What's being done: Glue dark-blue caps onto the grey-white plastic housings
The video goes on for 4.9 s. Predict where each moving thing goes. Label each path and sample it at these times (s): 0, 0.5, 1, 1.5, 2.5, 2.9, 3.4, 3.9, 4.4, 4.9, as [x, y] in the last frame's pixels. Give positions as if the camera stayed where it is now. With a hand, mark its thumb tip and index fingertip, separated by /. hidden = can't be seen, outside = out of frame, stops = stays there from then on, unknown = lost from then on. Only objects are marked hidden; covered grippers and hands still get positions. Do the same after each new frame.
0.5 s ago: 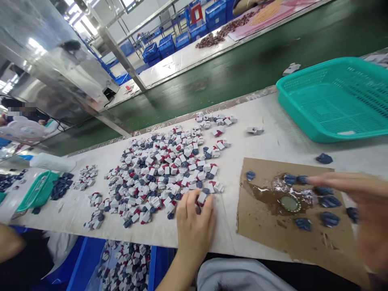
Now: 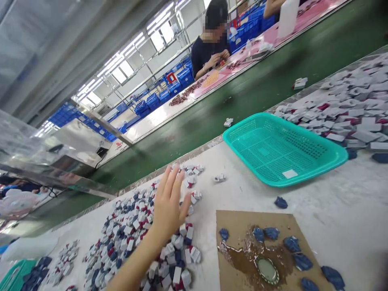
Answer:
grey-white plastic housing: [229, 122] [221, 121] [181, 219] outside outside outside outside outside outside outside
dark-blue cap: [351, 154] [351, 154] [351, 153] [352, 203] [261, 275] outside outside outside outside hidden
left hand: [190, 192]/[189, 170] [226, 124]/[222, 121] [184, 211]/[183, 208] outside/[233, 272] outside outside outside outside outside outside

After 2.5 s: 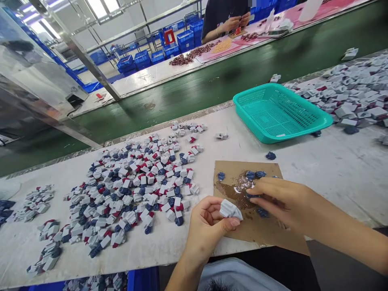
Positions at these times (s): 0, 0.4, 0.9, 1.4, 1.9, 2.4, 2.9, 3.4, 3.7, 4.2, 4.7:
grey-white plastic housing: [230, 210] [237, 215] [233, 217] [244, 215] [230, 234] [200, 228] hidden hidden hidden hidden hidden
dark-blue cap: [251, 194] [254, 214] [249, 225] [255, 226] [235, 248] hidden hidden hidden hidden hidden hidden
bunch of capped housings: hidden hidden hidden hidden [142, 215] [142, 215] [138, 210] [124, 223] [105, 246] outside hidden
bunch of capped housings: hidden hidden hidden hidden hidden hidden hidden hidden [102, 205] [102, 205] [133, 184]
left hand: [246, 218]/[228, 206] [260, 237]/[234, 212] [246, 218]/[242, 209] [232, 205]/[248, 209] [223, 232]/[237, 243] [212, 219]/[211, 216] [164, 214]/[166, 199] [136, 227]/[137, 210] [108, 250]/[110, 234] outside [135, 198]/[135, 178]
right hand: [254, 194]/[252, 201] [250, 219]/[256, 221] [250, 200]/[242, 204] [235, 160]/[215, 196] [215, 192]/[212, 233] [197, 196]/[185, 215] unknown

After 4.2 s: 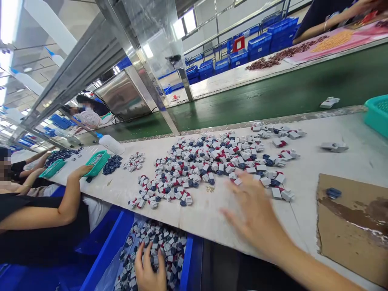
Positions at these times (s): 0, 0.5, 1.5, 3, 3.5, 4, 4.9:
grey-white plastic housing: hidden hidden hidden [270, 103] [313, 158] [349, 205] [369, 228]
bunch of capped housings: [188, 172] [206, 166] hidden hidden hidden hidden hidden
bunch of capped housings: [149, 192] [149, 192] [165, 190] hidden hidden hidden hidden
left hand: [159, 245]/[155, 237] [205, 179]/[207, 162] [174, 172]/[164, 159] [278, 100]/[273, 102] [288, 159]/[268, 163] [365, 208]/[327, 198] [378, 237]/[352, 223]
right hand: [219, 206]/[219, 182] [206, 181]/[210, 162] [203, 206]/[202, 173] outside outside outside outside

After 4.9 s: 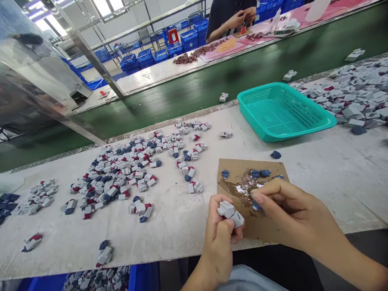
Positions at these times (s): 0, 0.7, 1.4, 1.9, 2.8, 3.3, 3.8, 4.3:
dark-blue cap: [256, 205] [246, 218] [214, 228] hidden hidden hidden hidden hidden
bunch of capped housings: [140, 209] [140, 209] [140, 209] [138, 207] [73, 290] hidden hidden hidden
small bunch of grey-white housings: [195, 187] [195, 187] [195, 187] [195, 187] [199, 192] [226, 179] [221, 188] [180, 175]
small bunch of capped housings: hidden hidden [191, 175] [191, 175] [191, 175] [187, 170] [174, 186] hidden
left hand: [235, 217]/[229, 206] [238, 217]/[236, 212] [220, 224]/[229, 221] [151, 213]/[152, 197] [89, 273]/[75, 262] [183, 181]/[186, 170] [175, 192]/[176, 182] [156, 189]/[154, 174]
right hand: [252, 194]/[252, 201] [281, 194]/[243, 185] [196, 187]/[200, 224] [137, 211]/[138, 198] [199, 191]/[197, 190] [226, 183]/[224, 178] [224, 189]/[219, 184] [182, 174]/[181, 172]

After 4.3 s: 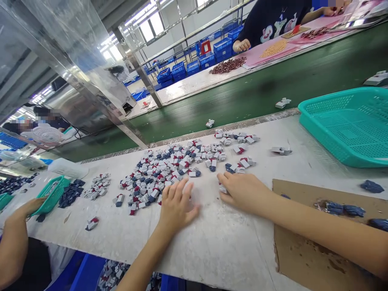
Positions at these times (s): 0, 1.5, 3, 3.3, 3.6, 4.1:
grey-white plastic housing: [210, 123] [197, 126] hidden hidden hidden hidden
dark-blue cap: outside outside outside outside outside [354, 237]
small bunch of grey-white housings: [223, 188] [238, 185] hidden hidden hidden hidden
left hand: [196, 198]/[194, 183] [204, 166]/[201, 164] unknown
right hand: [223, 187]/[221, 185] [197, 131]/[199, 126] outside outside outside [363, 241]/[357, 250]

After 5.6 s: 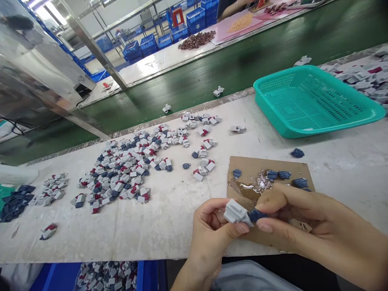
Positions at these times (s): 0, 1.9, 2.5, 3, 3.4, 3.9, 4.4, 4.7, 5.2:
grey-white plastic housing: [167, 108] [149, 101] [173, 123] [256, 198] [256, 212] [238, 208] [240, 210] [251, 220] [254, 222]
dark-blue cap: hidden hidden [363, 103] [377, 127] [320, 178] [280, 195] [269, 194] [278, 215] [271, 222]
left hand: [257, 224]/[235, 205] [150, 111]/[148, 115] unknown

